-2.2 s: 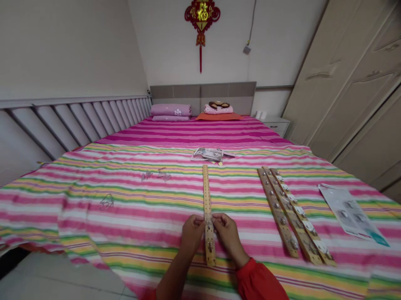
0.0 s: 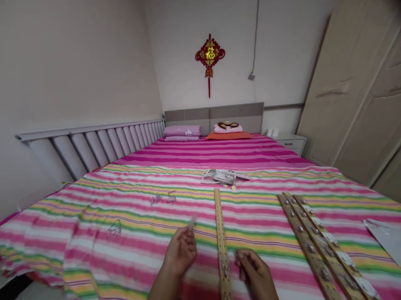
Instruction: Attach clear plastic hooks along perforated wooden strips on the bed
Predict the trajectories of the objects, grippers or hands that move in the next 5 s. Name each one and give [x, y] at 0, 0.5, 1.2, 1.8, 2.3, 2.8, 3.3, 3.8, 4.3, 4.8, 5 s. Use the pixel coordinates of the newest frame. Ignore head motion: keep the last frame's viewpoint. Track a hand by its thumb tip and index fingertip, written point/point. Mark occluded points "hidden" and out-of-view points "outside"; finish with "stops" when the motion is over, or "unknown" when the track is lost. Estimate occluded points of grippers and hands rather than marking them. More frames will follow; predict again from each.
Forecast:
clear plastic adhesive hook: [192, 222] [219, 268] [234, 293] [227, 250] [223, 242] stops
left hand: [188, 227]/[187, 229] [211, 264]/[207, 272] [225, 283]/[221, 278] [223, 243]/[220, 244] [220, 239]/[218, 240] [219, 238]/[218, 240] [219, 238]/[217, 240] [219, 238]/[215, 240] [219, 230]/[216, 241] [170, 201]/[172, 201] [167, 197]/[169, 197]
right hand: [239, 251]/[236, 258] [236, 275]/[230, 261] [241, 292]/[232, 284] [232, 250]/[232, 252] [227, 244]/[227, 246] [227, 243]/[227, 246] [227, 243]/[227, 245] [226, 245]/[228, 243] [225, 246]/[228, 244] [231, 240]/[233, 251] [231, 240]/[232, 250]

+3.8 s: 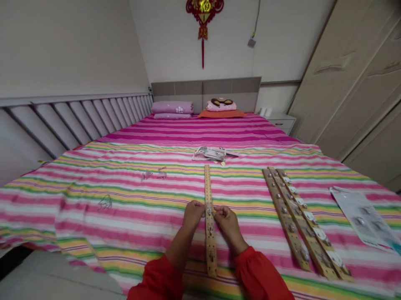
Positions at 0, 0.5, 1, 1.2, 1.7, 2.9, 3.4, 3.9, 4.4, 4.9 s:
clear plastic adhesive hook: hidden hidden hidden hidden [163, 175] [169, 195] [170, 195] [189, 194] [211, 214] [210, 228]
clear plastic adhesive hook: hidden hidden hidden hidden hidden [169, 195] [169, 196] [171, 196] [174, 190] [175, 189]
left hand: [207, 206]/[204, 208] [207, 200]/[204, 209] [161, 177]/[163, 176] [157, 174]/[160, 173] [162, 175]/[162, 176] [171, 197]/[169, 194] [172, 197]/[171, 194] [175, 196]/[174, 195] [175, 201]/[172, 194] [203, 221]/[204, 210]
right hand: [213, 211]/[215, 209] [212, 212]/[215, 210] [218, 207]/[219, 215] [218, 207]/[218, 215] [218, 207]/[218, 215] [172, 202]/[173, 203] [176, 196]/[175, 199] [193, 192]/[194, 196] [221, 219]/[212, 215] [226, 245]/[214, 235]

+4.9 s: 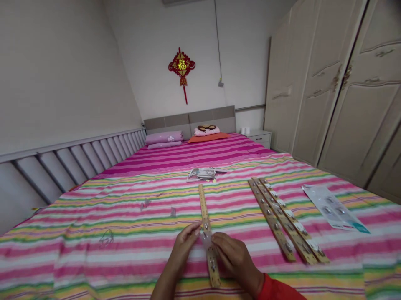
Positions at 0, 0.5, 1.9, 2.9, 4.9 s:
clear plastic adhesive hook: [206, 236] [208, 232] [204, 207] [205, 212] [206, 213]
left hand: [200, 231]/[200, 223] [202, 231]/[199, 231] [203, 208]/[201, 211] [204, 211]/[202, 214] [180, 208]/[181, 209]
right hand: [219, 246]/[209, 239] [219, 234]/[217, 230] [206, 204]/[209, 209] [206, 206]/[208, 210] unknown

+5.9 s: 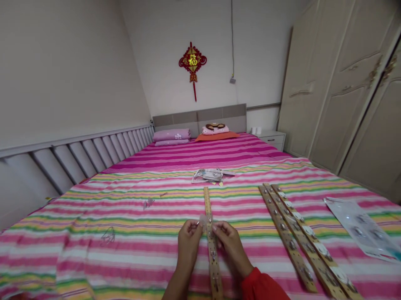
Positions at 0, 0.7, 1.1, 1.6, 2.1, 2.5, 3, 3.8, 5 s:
clear plastic adhesive hook: [204, 222] [212, 241] [214, 243] [211, 232] [208, 213] [208, 204] [208, 208] stops
left hand: [204, 222]/[201, 227] [206, 238]/[208, 234] [210, 240]/[212, 236] [209, 237]/[209, 239] [207, 209]/[206, 211] [207, 202]/[205, 203] [206, 206]/[205, 208] [207, 207]/[204, 206] [165, 198]/[167, 195]
right hand: [214, 225]/[214, 229] [218, 233]/[219, 233] [214, 237]/[213, 233] [214, 224]/[212, 223] [212, 212]/[215, 217] [210, 203]/[214, 208] [211, 206]/[215, 210] [211, 207]/[214, 210] [215, 202]/[217, 211]

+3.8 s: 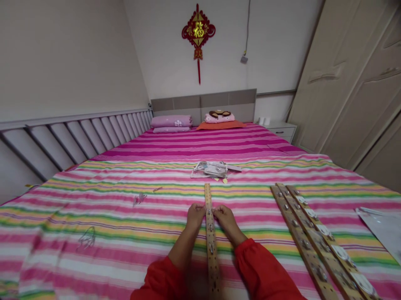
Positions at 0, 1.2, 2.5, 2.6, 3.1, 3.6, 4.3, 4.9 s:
clear plastic adhesive hook: [158, 189] [157, 190] [209, 203] [210, 201] [208, 193] stops
left hand: [207, 208]/[204, 207] [158, 195]/[161, 190] [209, 203]/[208, 200] [209, 201]/[208, 199] [206, 193]/[205, 192] stops
right hand: [212, 209]/[216, 213] [218, 205]/[219, 215] [218, 204]/[216, 208] [217, 202]/[216, 206] [211, 196]/[213, 199] stops

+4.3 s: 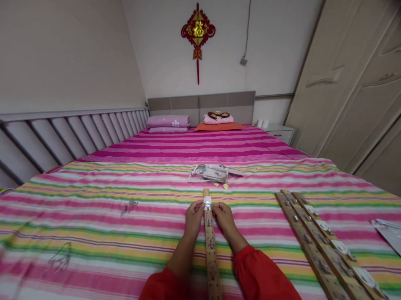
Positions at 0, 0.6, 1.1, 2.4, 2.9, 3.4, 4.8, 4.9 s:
clear plastic adhesive hook: [207, 203] [208, 204] [208, 204] [213, 237] [213, 237] [213, 237] hidden hidden
clear plastic adhesive hook: hidden hidden hidden [115, 217] [115, 217] [119, 214] [216, 256] [220, 245]
right hand: [211, 204]/[215, 210] [211, 204]/[215, 210] [211, 205]/[213, 207] [219, 240]/[213, 234] [220, 260]/[220, 245] [227, 257]/[223, 247] [220, 257]/[218, 258] [222, 244]/[222, 251]

